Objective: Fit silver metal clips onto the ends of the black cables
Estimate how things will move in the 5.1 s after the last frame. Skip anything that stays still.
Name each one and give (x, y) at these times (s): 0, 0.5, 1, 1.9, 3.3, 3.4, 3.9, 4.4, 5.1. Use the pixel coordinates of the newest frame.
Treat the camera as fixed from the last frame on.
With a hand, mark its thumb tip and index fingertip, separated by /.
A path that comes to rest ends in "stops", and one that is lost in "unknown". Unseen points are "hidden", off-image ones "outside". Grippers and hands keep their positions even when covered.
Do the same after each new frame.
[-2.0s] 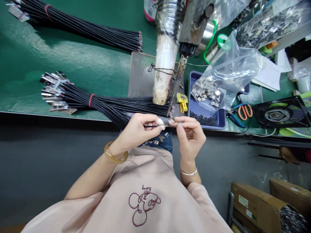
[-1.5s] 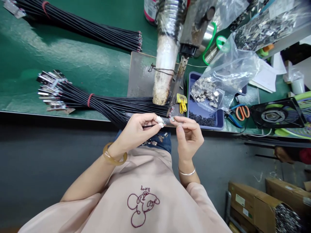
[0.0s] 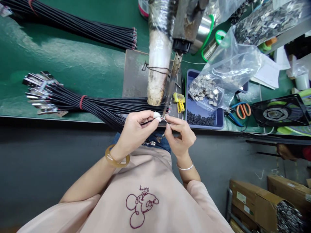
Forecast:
black cable: (145, 122) (146, 122) (145, 125) (147, 124) (147, 130) (147, 131) (145, 127) (147, 128) (148, 128)
silver metal clip: (163, 118) (166, 118) (164, 120) (166, 120) (167, 131) (167, 133) (165, 125) (162, 126) (162, 128)
thin solder wire: (166, 122) (165, 123) hidden hidden hidden (195, 96) (186, 86) hidden hidden
left hand: (161, 120)/(162, 121) (161, 120)/(162, 122) (161, 123)/(163, 126) (161, 122)/(163, 124) (160, 131)/(161, 134) (159, 133)/(161, 136) (160, 127)/(161, 129) (158, 130)/(156, 134) (158, 131)/(155, 136)
right hand: (167, 125)/(167, 129) (165, 125)/(165, 131) (168, 124)/(166, 126) (168, 126)/(167, 128) (200, 119)/(199, 120) (198, 109)/(196, 113) (192, 104)/(193, 107) (167, 126)/(165, 125) (165, 127)/(162, 127)

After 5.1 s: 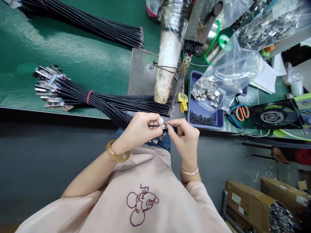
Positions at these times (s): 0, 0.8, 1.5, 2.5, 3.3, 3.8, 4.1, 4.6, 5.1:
black cable: (152, 126) (150, 123) (152, 119) (152, 131) hidden hidden hidden hidden hidden
silver metal clip: (166, 126) (170, 123) (170, 117) (169, 131) hidden hidden hidden hidden hidden
thin solder wire: hidden (177, 126) hidden hidden (199, 79) (174, 122) (174, 123) (173, 124) (172, 121)
left hand: (162, 128)/(160, 133) (164, 123)/(164, 129) (165, 118)/(165, 122) (162, 131)/(164, 135) (155, 119)/(160, 121) (164, 122)/(165, 126) (165, 122)/(165, 126) (166, 122)/(164, 126) (165, 120)/(166, 122)
right hand: (169, 125)/(166, 125) (183, 126)/(179, 120) (173, 121)/(173, 121) unknown

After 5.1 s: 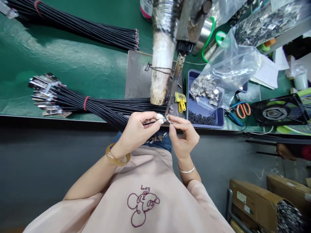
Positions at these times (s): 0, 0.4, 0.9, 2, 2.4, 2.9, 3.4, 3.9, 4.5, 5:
right hand: (170, 126)/(170, 127) (169, 125)/(168, 128) (175, 126)/(177, 126) (169, 125)/(168, 129) (171, 123)/(170, 124) stops

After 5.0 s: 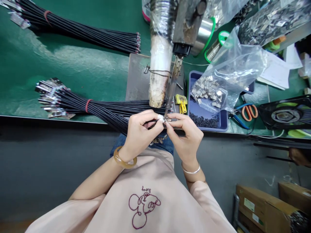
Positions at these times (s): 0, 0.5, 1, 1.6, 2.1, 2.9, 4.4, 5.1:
left hand: (159, 121)/(162, 127) (161, 124)/(161, 127) (160, 125)/(162, 125) (160, 121)/(163, 123) (160, 121)/(163, 122) (159, 122)/(162, 123) (159, 122)/(161, 125) (155, 129)/(156, 134)

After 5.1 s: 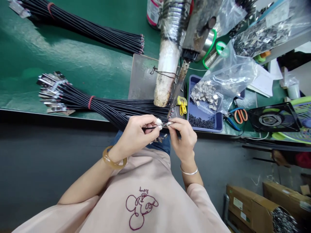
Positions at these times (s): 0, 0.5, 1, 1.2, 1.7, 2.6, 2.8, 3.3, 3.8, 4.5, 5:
black cable: (149, 128) (150, 129) (147, 131) (155, 138) (151, 124) (152, 126) (151, 127) (150, 127) (149, 127) (151, 124) (152, 125)
silver metal clip: (168, 124) (165, 127) (166, 135) (170, 133) (165, 121) (166, 124) (165, 125) (166, 126) (168, 124) (167, 121) (167, 121)
thin solder wire: hidden hidden (191, 107) (193, 78) (196, 99) hidden hidden hidden (177, 129) hidden hidden
left hand: (158, 127)/(159, 132) (159, 130)/(157, 134) (161, 132)/(159, 139) (163, 133)/(162, 141) (161, 124)/(161, 126) (162, 127)/(160, 128) (162, 126)/(161, 129) (162, 127)/(162, 131) (164, 126)/(163, 129) (164, 122)/(163, 124) (165, 123)/(164, 125)
right hand: (171, 127)/(170, 128) (167, 127)/(166, 130) (197, 119)/(197, 122) (193, 117)/(193, 118) (199, 117)/(198, 117) (168, 125)/(167, 122) (168, 125)/(167, 124) (167, 127)/(167, 129) (191, 132)/(194, 126) (170, 122)/(170, 124) (169, 121)/(170, 123)

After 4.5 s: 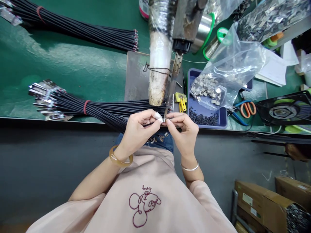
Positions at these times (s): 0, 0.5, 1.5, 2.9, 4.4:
left hand: (162, 121)/(161, 124) (162, 123)/(161, 125) (161, 122)/(160, 126) (161, 120)/(161, 126) (150, 117)/(153, 120)
right hand: (167, 121)/(168, 123) (167, 120)/(168, 122) (171, 124)/(171, 127) (169, 125)/(168, 128) (224, 106)/(223, 110)

